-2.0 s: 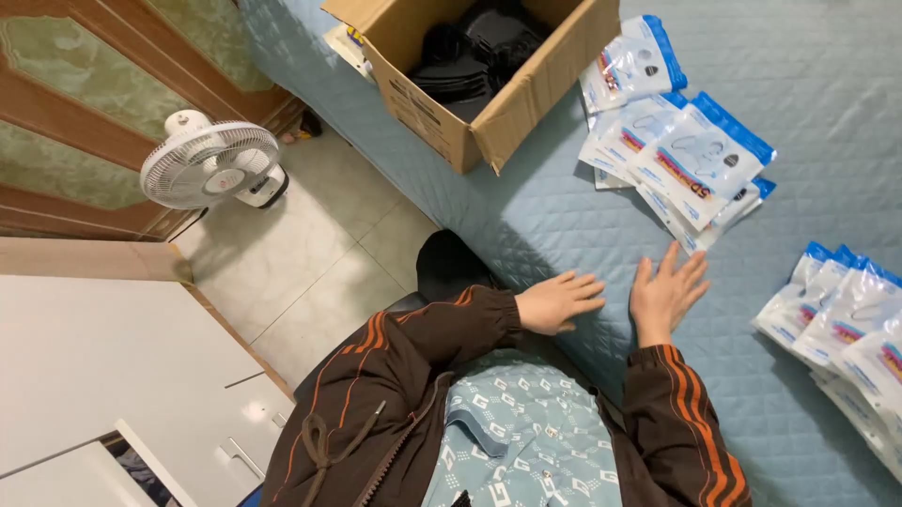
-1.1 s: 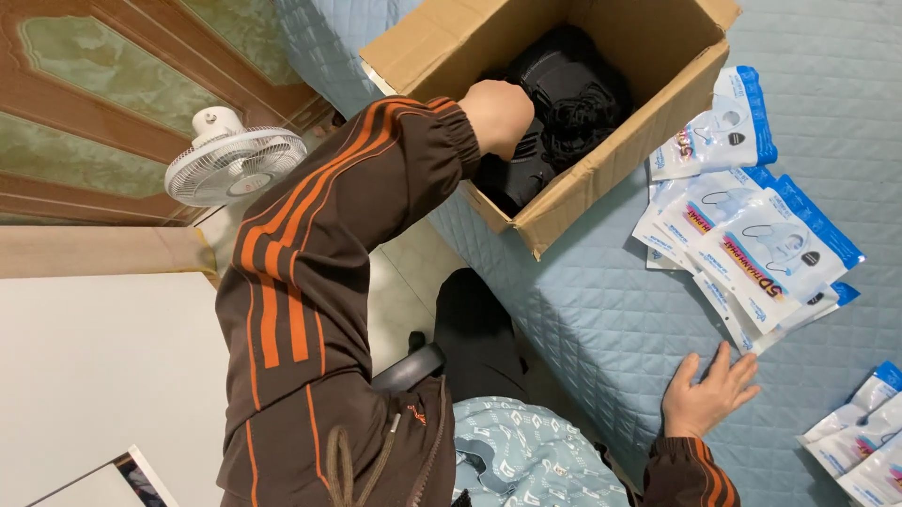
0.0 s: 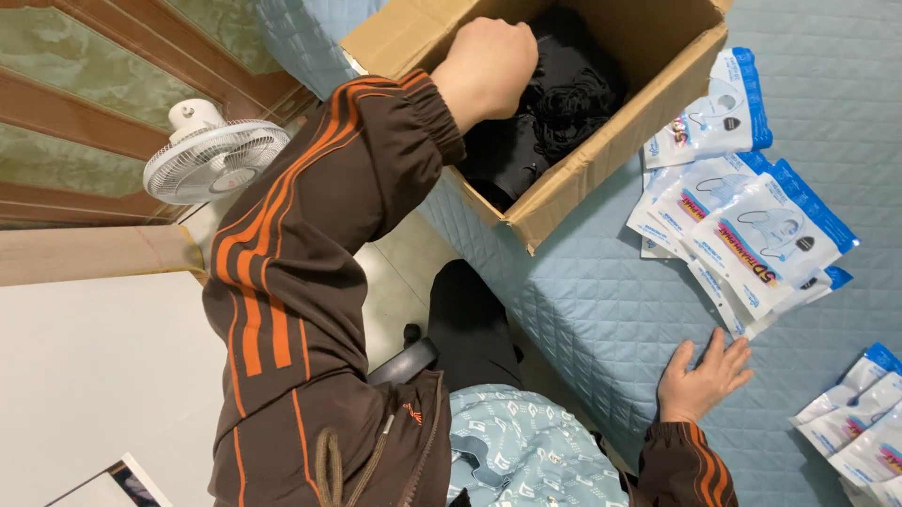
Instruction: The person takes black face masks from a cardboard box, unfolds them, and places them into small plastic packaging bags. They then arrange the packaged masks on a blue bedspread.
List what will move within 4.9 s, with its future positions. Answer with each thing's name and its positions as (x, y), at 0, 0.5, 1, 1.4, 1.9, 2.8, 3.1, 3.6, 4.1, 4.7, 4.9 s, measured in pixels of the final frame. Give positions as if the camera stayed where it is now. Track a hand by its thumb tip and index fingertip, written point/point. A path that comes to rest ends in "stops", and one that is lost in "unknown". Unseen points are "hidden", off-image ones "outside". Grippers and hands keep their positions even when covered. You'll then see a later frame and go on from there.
stack of black face masks: (561, 87) (574, 215) (558, 372) (716, 386) (704, 476) (728, 430) (716, 421) (720, 425) (741, 423) (727, 422) (725, 422)
left hand: (498, 77)/(507, 63) (548, 203)/(624, 113) (555, 356)/(584, 308) (656, 392)/(719, 393) outside/(712, 487) (685, 420)/(668, 364) (669, 404)/(658, 381) (658, 384)/(655, 375) (624, 345)/(627, 327) (628, 356)/(621, 323) (658, 381)/(657, 360)
right hand: (691, 344)/(718, 330) (693, 352)/(723, 337) (714, 377)/(726, 363) (731, 431)/(653, 406) (697, 436)/(681, 423) (720, 443)/(723, 409) (713, 436)/(720, 404) (721, 443)/(724, 409) (745, 447)/(749, 421) (726, 444)/(731, 418) (715, 443)/(728, 417)

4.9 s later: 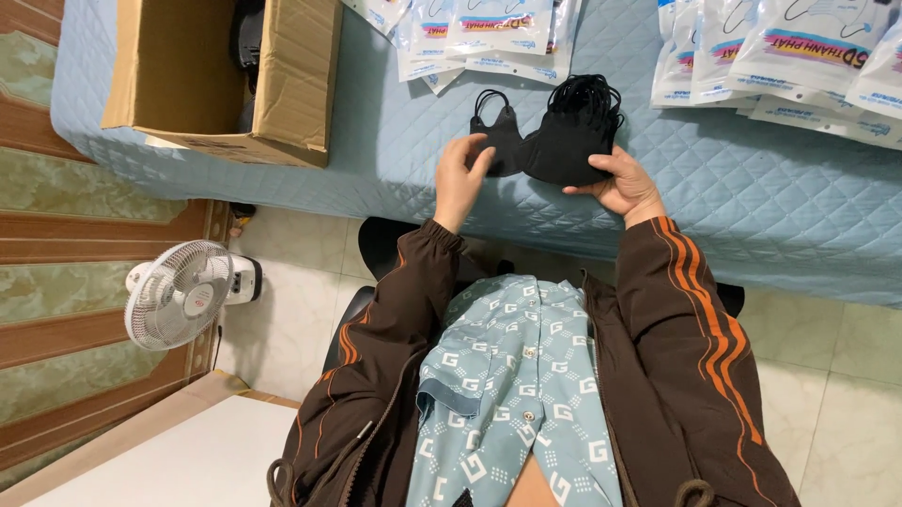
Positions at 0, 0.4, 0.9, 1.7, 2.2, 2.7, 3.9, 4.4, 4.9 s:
stack of black face masks: (571, 135) (567, 138) (577, 136) (582, 128) (577, 132) (571, 135) (592, 123) (584, 128) (580, 129)
black face mask: hidden hidden (534, 114) (506, 142) (512, 144) (512, 144) (512, 144) hidden hidden
black face mask: hidden hidden hidden hidden hidden hidden (509, 127) (511, 140) (533, 131)
left hand: (491, 150)/(483, 137) (523, 159)/(515, 156) (480, 131)/(478, 121) (469, 156)/(468, 141) (468, 149)/(455, 133) (531, 160)/(518, 145) (457, 143)/(459, 130) (463, 154)/(461, 137) (497, 157)/(489, 152)
right hand: (591, 160)/(581, 132) (586, 163)/(578, 134) (590, 159)/(583, 133) (603, 151)/(600, 125) (595, 157)/(591, 129) (587, 161)/(585, 133) (621, 134)/(598, 129) (609, 142)/(596, 129) (605, 146)/(597, 129)

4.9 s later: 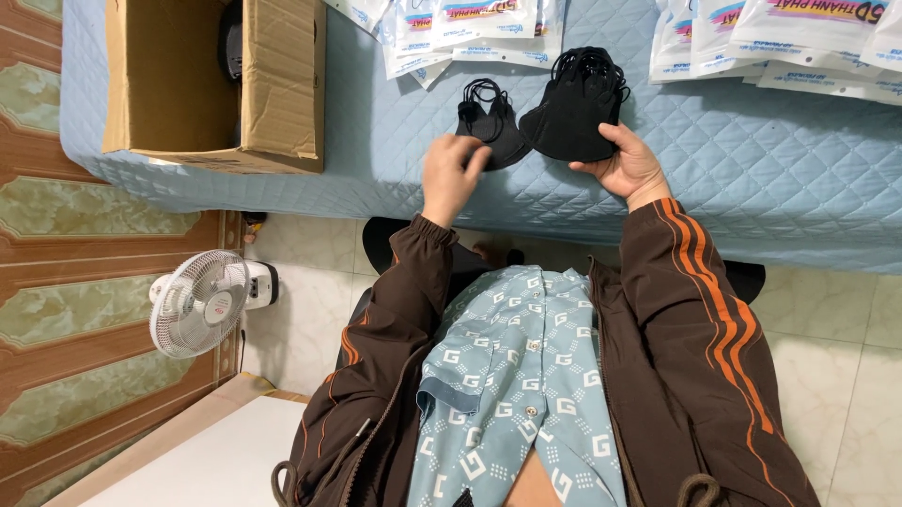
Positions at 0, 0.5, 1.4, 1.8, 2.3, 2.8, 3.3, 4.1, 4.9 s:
black face mask: hidden hidden (532, 120) (476, 97) (487, 135) (484, 137) (484, 137) (484, 137) hidden
black face mask: hidden hidden hidden hidden hidden hidden hidden (470, 93) (488, 137)
left hand: (490, 148)/(481, 143) (489, 116)/(475, 88) (490, 131)/(487, 119) (442, 119)/(436, 98) (456, 150)/(450, 134) (466, 135)/(454, 119) (514, 140)/(508, 127) (437, 120)/(434, 106) (456, 147)/(442, 132)
right hand: (601, 127)/(591, 110) (591, 132)/(584, 113) (587, 133)/(580, 111) (596, 132)/(590, 109) (603, 132)/(597, 106) (592, 138)/(582, 109) (582, 144)/(575, 115) (592, 137)/(586, 113) (598, 134)/(590, 107)

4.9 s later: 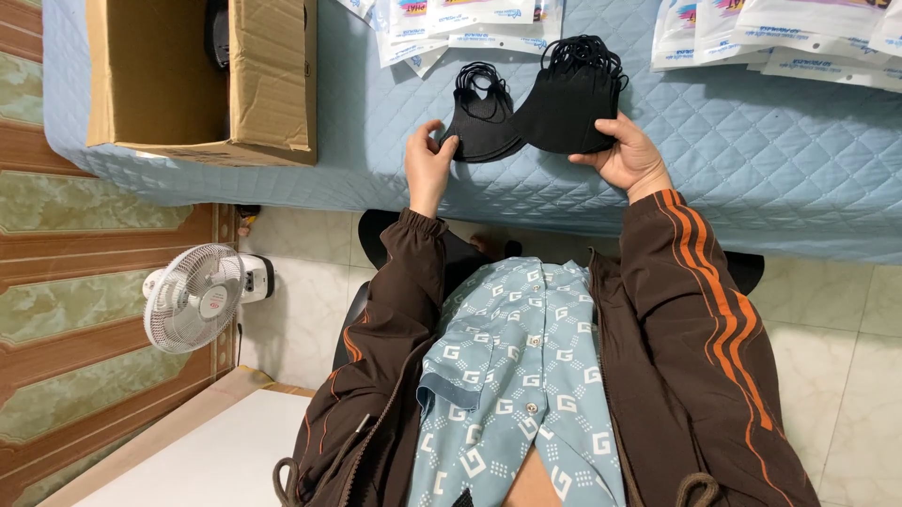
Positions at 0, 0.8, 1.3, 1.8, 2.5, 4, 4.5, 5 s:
black face mask: hidden (538, 124) (449, 80) (488, 160) (440, 67) (488, 123) (478, 104) (478, 104)
left hand: (451, 138)/(436, 122) (507, 132)/(503, 136) (422, 104)/(419, 94) (463, 156)/(477, 133) (429, 98)/(408, 66) (482, 157)/(452, 87) (522, 139)/(507, 113) (491, 125)/(487, 120)
right hand: (596, 124)/(588, 96) (580, 136)/(574, 104) (585, 131)/(579, 102) (589, 129)/(583, 100) (586, 129)/(580, 99) (593, 116)/(580, 102) (583, 129)/(574, 104) (584, 127)/(576, 106)

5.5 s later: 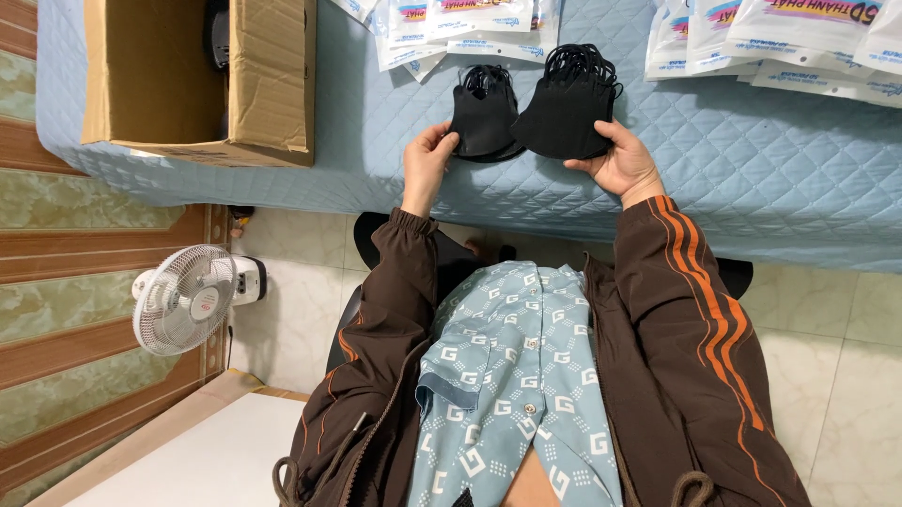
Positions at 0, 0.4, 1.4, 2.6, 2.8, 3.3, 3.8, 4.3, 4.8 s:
black face mask: hidden hidden (535, 127) (487, 127) (491, 127) (499, 121) stops
black face mask: hidden hidden hidden hidden hidden hidden hidden (532, 124) (475, 99)
left hand: (456, 135)/(455, 125) (455, 141)/(452, 125) (502, 136)/(498, 130) (461, 144)/(446, 121) (469, 146)/(453, 121) (481, 102)/(441, 60) (525, 142)/(508, 127) (496, 130)/(496, 124) (449, 109)/(453, 110)
right hand: (596, 122)/(587, 105) (592, 130)/(582, 107) (580, 136)/(574, 113) (590, 126)/(579, 110) (588, 129)/(578, 110) (587, 129)/(576, 109) (581, 135)/(575, 116) (584, 129)/(574, 112) (589, 126)/(579, 107)

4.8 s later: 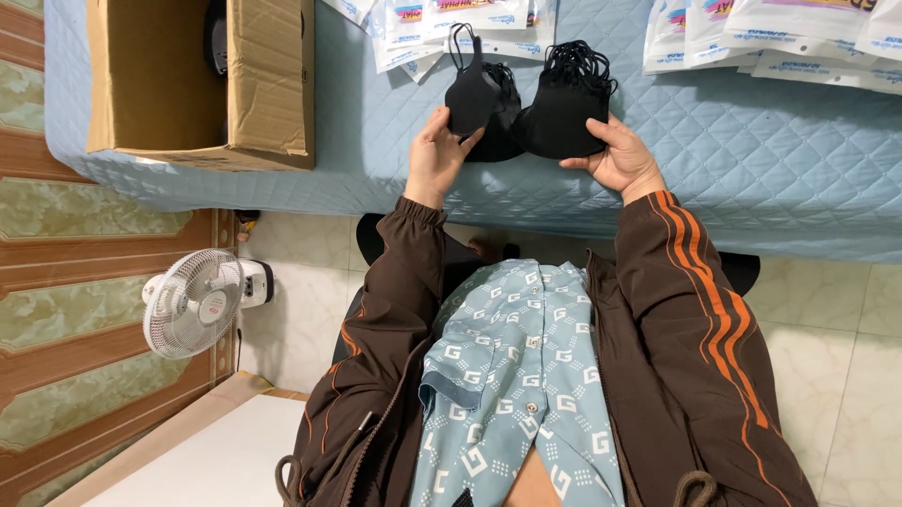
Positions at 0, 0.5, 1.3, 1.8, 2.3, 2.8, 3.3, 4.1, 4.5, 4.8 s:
black face mask: (471, 97) (460, 39) (485, 87) (487, 125) (482, 119) (482, 119) hidden hidden hidden hidden
black face mask: hidden hidden hidden hidden hidden hidden (524, 122) (488, 123) stops
left hand: (447, 108)/(451, 110) (426, 58)/(426, 53) (446, 98)/(449, 104) (455, 136)/(454, 126) (459, 132)/(445, 120) (521, 141)/(510, 118) (491, 125)/(492, 118) (457, 133)/(454, 118) (457, 135)/(442, 117) (479, 126)/(475, 115)
right hand: (590, 122)/(579, 102) (587, 120)/(576, 100) (587, 121)/(575, 103) (604, 107)/(583, 103) (592, 118)/(578, 104) (581, 126)/(575, 104) (581, 126)/(574, 107) (598, 116)/(592, 98) (591, 127)/(586, 104) (582, 131)/(578, 105)

